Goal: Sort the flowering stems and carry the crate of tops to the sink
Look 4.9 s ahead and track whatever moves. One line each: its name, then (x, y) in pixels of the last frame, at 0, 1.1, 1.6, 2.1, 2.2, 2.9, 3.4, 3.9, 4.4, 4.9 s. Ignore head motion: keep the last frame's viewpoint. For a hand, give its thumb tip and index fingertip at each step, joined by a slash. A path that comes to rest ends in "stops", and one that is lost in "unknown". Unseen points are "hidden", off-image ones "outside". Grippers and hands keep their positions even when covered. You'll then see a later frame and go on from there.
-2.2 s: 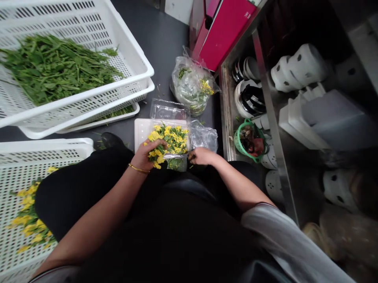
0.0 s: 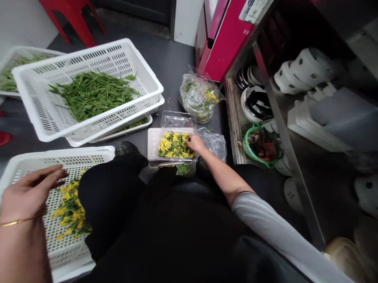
bunch of yellow flower tops: hidden (178, 153) (144, 156) (149, 147) (150, 146) (175, 157) (175, 160) (176, 162) (177, 159) (178, 157)
left hand: (63, 176)/(63, 169) (182, 152)/(179, 154) (151, 142)/(152, 142) (155, 133)/(156, 134) (156, 133)/(158, 133) (179, 150)/(176, 156) (180, 153)/(179, 156) (181, 157)/(180, 158) (181, 153)/(175, 154) (183, 157)/(178, 156)
right hand: (188, 141)/(187, 142) (180, 153)/(179, 154) (176, 177)/(175, 176) (177, 183)/(177, 183) (175, 161)/(175, 162) (180, 148)/(182, 150) (180, 164)/(178, 163) (187, 142)/(190, 141) (193, 145)/(192, 147) (186, 157)/(186, 160)

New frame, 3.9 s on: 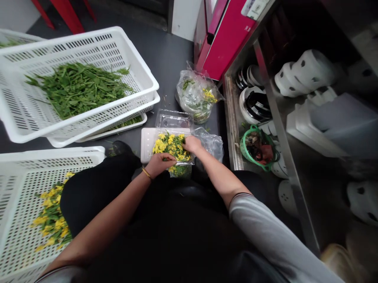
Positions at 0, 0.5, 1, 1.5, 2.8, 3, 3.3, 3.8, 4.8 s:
bunch of yellow flower tops: (171, 167) (172, 164) (173, 163) (180, 163) (177, 174) (167, 170) (172, 166) (162, 168) (170, 166)
left hand: (177, 162)/(176, 162) (177, 158)/(171, 158) (180, 163)/(174, 161) (182, 164)/(176, 162) (182, 172)/(186, 162) (175, 164)/(178, 162) (180, 165)/(180, 162) (171, 164)/(170, 164) (179, 164)/(177, 163)
right hand: (183, 144)/(187, 143) (190, 148)/(190, 150) (183, 164)/(182, 165) (192, 164)/(189, 163) (198, 164)/(195, 165) (203, 167)/(200, 168) (182, 170)/(181, 173) (189, 185)/(186, 179) (181, 158)/(180, 157)

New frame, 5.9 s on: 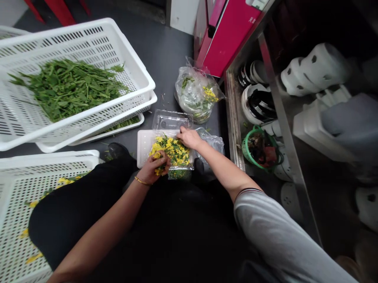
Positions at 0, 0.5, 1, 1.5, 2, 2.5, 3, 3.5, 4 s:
bunch of yellow flower tops: (160, 164) (167, 172) (166, 171) (160, 166) (168, 173) (171, 173) (167, 171) (170, 173) (165, 182)
left hand: (167, 159)/(165, 158) (177, 166)/(172, 167) (174, 165)/(171, 166) (173, 159)/(171, 160) (177, 165)/(176, 168) (181, 166)/(174, 171) (166, 160)/(172, 166) (180, 168)/(177, 166) (173, 172)/(173, 174)
right hand: (182, 137)/(180, 136) (177, 171)/(178, 172) (179, 173)/(179, 172) (184, 141)/(187, 142) (181, 179)/(181, 179) (178, 170)/(180, 174) (190, 147)/(188, 146) (180, 164)/(182, 164) (186, 162)/(191, 163)

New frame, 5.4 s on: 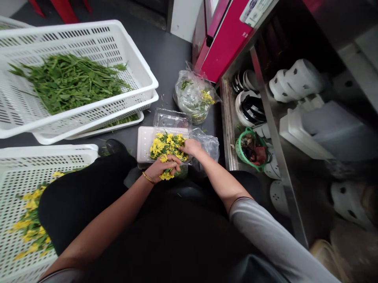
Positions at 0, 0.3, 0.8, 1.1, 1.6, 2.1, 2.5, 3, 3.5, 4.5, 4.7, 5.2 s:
bunch of yellow flower tops: (167, 171) (169, 167) (174, 177) (174, 174) (175, 179) (168, 167) (168, 164) (169, 169) (173, 167) (175, 171) (174, 171) (173, 173)
left hand: (177, 163)/(180, 163) (177, 155)/(178, 158) (187, 174)/(185, 176) (185, 169)/(185, 173) (189, 181)/(188, 186) (178, 158)/(174, 164) (178, 156)/(176, 158) (178, 161)/(178, 161) (179, 156)/(178, 155) (180, 158)/(182, 160) (181, 162)/(180, 164) (183, 167)/(183, 168)
right hand: (181, 147)/(186, 145) (184, 154)/(184, 155) (184, 166)/(186, 168) (185, 167)/(184, 165) (186, 175)/(191, 178) (196, 163)/(193, 159) (187, 146)/(186, 144) (178, 146)/(182, 146) (183, 160)/(184, 159) (185, 164)/(185, 165) (185, 170)/(186, 170) (183, 144)/(183, 143)

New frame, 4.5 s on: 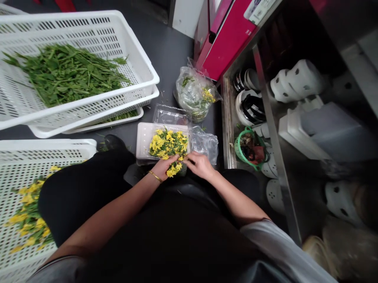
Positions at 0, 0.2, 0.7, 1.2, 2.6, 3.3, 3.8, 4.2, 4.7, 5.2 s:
left hand: (180, 155)/(181, 157) (181, 159)/(180, 161) (183, 164)/(183, 165) (181, 156)/(180, 155) (177, 159)/(182, 164) (180, 164)/(180, 161) (180, 159)/(180, 157) (181, 155)/(179, 156) (183, 161)/(180, 158) (185, 164)/(178, 164)
right hand: (185, 161)/(184, 162) (184, 167)/(185, 167) (183, 141)/(183, 141) (187, 149)/(186, 150) (186, 145)/(185, 145) (180, 144)/(179, 143) (185, 146)/(183, 144) (187, 146)/(185, 145) (179, 165)/(182, 163) (184, 162)/(186, 163)

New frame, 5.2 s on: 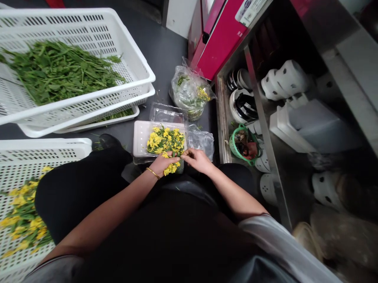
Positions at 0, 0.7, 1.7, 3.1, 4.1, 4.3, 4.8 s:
bunch of yellow flower tops: (172, 166) (174, 167) (167, 164) (157, 156) (171, 166) (172, 166) (166, 162)
left hand: (183, 159)/(176, 159) (185, 159)/(180, 160) (181, 158)/(179, 159) (166, 145)/(164, 147) (179, 163)/(176, 162) (180, 163)/(177, 162) (178, 156)/(177, 155)
right hand: (182, 157)/(183, 159) (192, 162)/(192, 162) (184, 168)/(184, 172) (179, 162)/(184, 161) (182, 159)/(182, 158) (179, 160)/(180, 162) (165, 138)/(162, 134)

